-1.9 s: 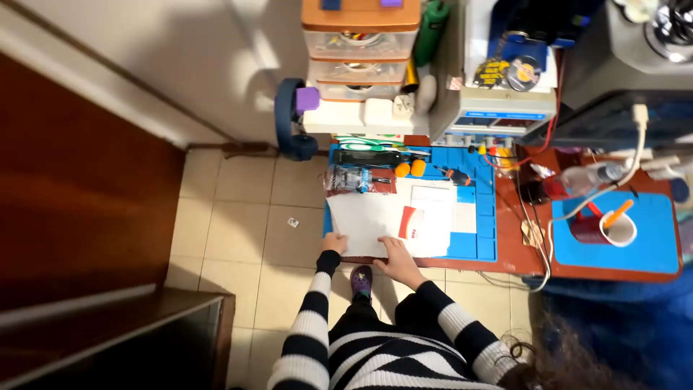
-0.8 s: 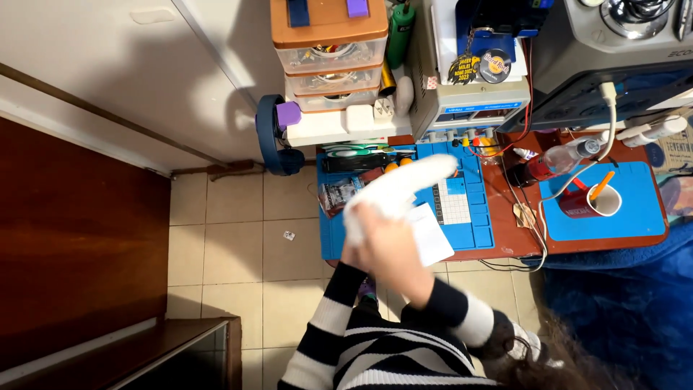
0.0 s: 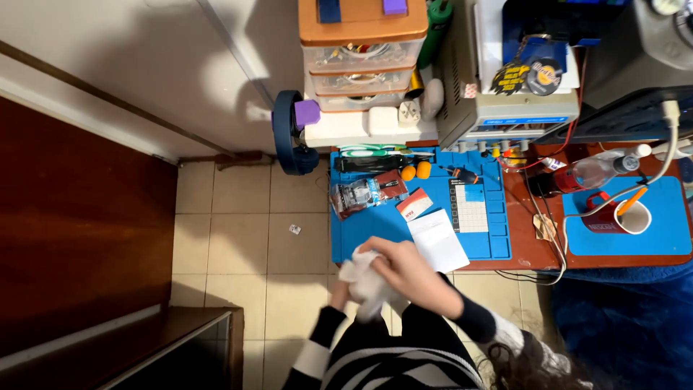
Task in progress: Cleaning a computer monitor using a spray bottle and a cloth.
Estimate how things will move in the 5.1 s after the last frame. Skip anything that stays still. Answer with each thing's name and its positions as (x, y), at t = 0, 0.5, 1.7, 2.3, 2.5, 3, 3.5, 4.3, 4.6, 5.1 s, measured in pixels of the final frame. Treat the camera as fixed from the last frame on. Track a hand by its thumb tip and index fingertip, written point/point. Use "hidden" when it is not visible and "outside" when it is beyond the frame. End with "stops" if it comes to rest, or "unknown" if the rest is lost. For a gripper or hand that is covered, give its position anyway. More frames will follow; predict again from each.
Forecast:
white cloth: (366, 282) (394, 281) (332, 279) (524, 379) (524, 373) (508, 359) (570, 361) (634, 372) (590, 359) (534, 363)
green and white toothbrush: (370, 149) (370, 149) (417, 225) (531, 376) (515, 364) (507, 335) (572, 320) (658, 341) (606, 331) (538, 325)
left hand: (352, 261)/(353, 255) (394, 308)/(407, 286) (328, 268)/(329, 261) (520, 353)/(515, 329) (527, 353)/(516, 329) (512, 321)/(507, 313) (579, 335)/(572, 317) (656, 366)/(644, 346) (611, 350)/(602, 333) (547, 343)/(543, 331)
right hand: (372, 260)/(362, 255) (395, 268)/(378, 256) (422, 220)/(417, 208) (543, 311)/(528, 300) (543, 309)/(526, 295) (532, 363)/(500, 344) (588, 366)/(559, 357) outside/(630, 386) (616, 389)/outside outside

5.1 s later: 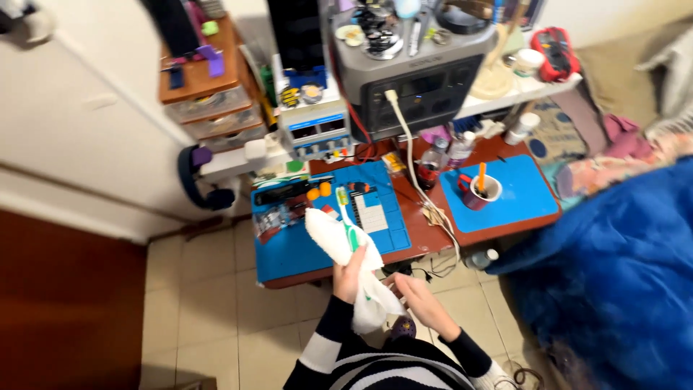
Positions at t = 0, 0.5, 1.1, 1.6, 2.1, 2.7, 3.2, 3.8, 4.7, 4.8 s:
white cloth: (352, 265) (317, 273) (285, 261) (396, 228) (548, 378) outside outside outside outside outside
green and white toothbrush: (353, 236) (313, 247) (274, 236) (416, 217) outside outside outside outside outside outside
left hand: (361, 249)/(362, 241) (321, 257)/(323, 249) (283, 243)/(288, 239) (407, 236)/(415, 224) outside outside outside outside outside outside
right hand: (396, 278)/(384, 288) (351, 285)/(352, 290) (332, 261)/(330, 272) (420, 214)/(418, 195) outside outside outside unknown

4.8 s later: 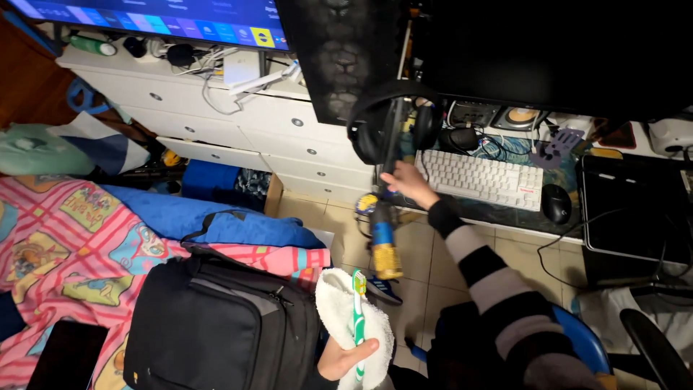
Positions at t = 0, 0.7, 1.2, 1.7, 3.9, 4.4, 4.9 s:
white cloth: (352, 325) (349, 314) (383, 282) (454, 240) (399, 297) (398, 363) outside
green and white toothbrush: (358, 323) (353, 308) (385, 294) (459, 245) (410, 306) (401, 366) outside
blue and gold microphone on boom arm: (382, 233) (399, 246) stops
blue-framed glasses: hidden hidden hidden hidden (448, 226) (440, 252) outside
red and black glasses: hidden hidden hidden hidden (449, 199) (512, 244) outside
left hand: (372, 344)/(371, 317) (368, 335)/(370, 306) (439, 299)/(434, 267) (486, 268)/(474, 237) (459, 343)/(433, 304) (446, 364)/(417, 329) outside
right hand: (381, 175)/(390, 175) (451, 193)/(453, 192) (400, 213)/(401, 205) (472, 240)/(474, 235) (446, 204)/(436, 200) (495, 255)/(458, 256) outside

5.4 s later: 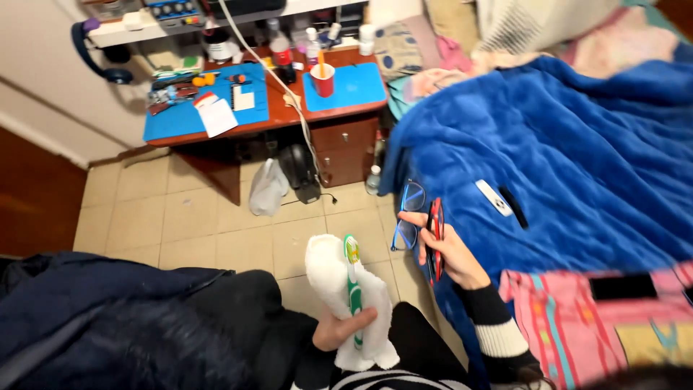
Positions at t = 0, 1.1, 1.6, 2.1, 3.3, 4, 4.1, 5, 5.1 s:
white cloth: (349, 301) (278, 154) (273, 137) (292, 138) outside outside outside hidden hidden
green and white toothbrush: (354, 292) (282, 149) (277, 132) (298, 133) outside outside outside hidden hidden
blue-framed glasses: (409, 216) (304, 144) (321, 162) stops
red and black glasses: (435, 241) (308, 131) (341, 139) (286, 189) stops
left hand: (371, 314)/(371, 291) (290, 153)/(289, 146) (284, 137)/(288, 133) (302, 139)/(307, 138) outside outside outside unknown
right hand: (420, 232)/(402, 215) (298, 128)/(294, 134) (333, 142)/(336, 145) (334, 149)/(345, 139) outside outside outside outside outside

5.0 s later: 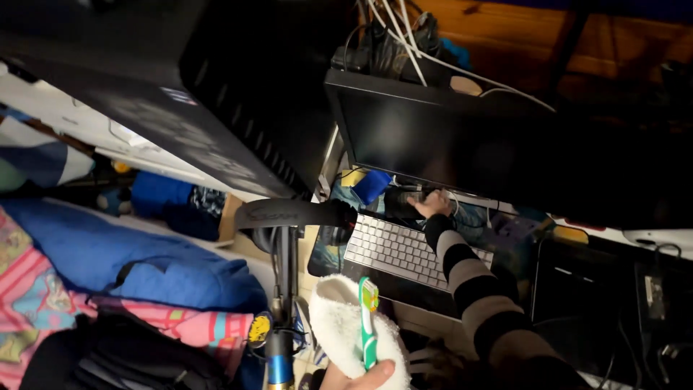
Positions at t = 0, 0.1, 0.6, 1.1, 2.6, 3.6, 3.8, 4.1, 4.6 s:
white cloth: (355, 330) (355, 329) (351, 323) (349, 329) outside outside outside outside outside
green and white toothbrush: (368, 334) (367, 331) (355, 324) (350, 323) outside outside outside outside outside
black boxy device with cable: (407, 203) (404, 204) (412, 205) (440, 215) hidden outside outside outside hidden
left hand: outside/(371, 344) (389, 361)/(370, 314) (376, 355)/(370, 315) (371, 356)/(362, 306) outside outside outside outside outside
right hand: (407, 200)/(433, 194) (403, 204)/(433, 194) (413, 207)/(419, 200) (445, 216)/(448, 199) unknown

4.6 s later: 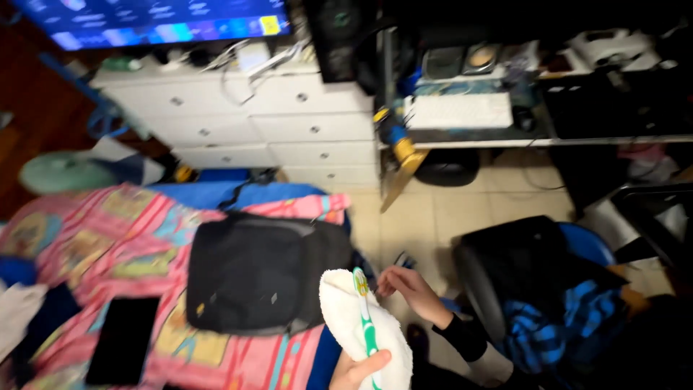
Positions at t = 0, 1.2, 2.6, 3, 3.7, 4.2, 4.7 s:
white cloth: (364, 327) (455, 130) (464, 70) (476, 83) (434, 96) (394, 123) (423, 145)
green and white toothbrush: (367, 325) (460, 129) (476, 96) (497, 86) (498, 56) (470, 39) (500, 87)
left hand: (386, 356)/(383, 320) (470, 143)/(470, 135) (471, 67)/(467, 74) (472, 78)/(473, 77) (438, 101)/(431, 103) (397, 133)/(389, 133) (426, 139)/(413, 143)
right hand: (389, 275)/(381, 285) (522, 188)/(520, 190) (474, 87)/(467, 89) (490, 85)/(488, 90) (493, 48)/(481, 56) (462, 32)/(451, 41) (501, 86)/(505, 95)

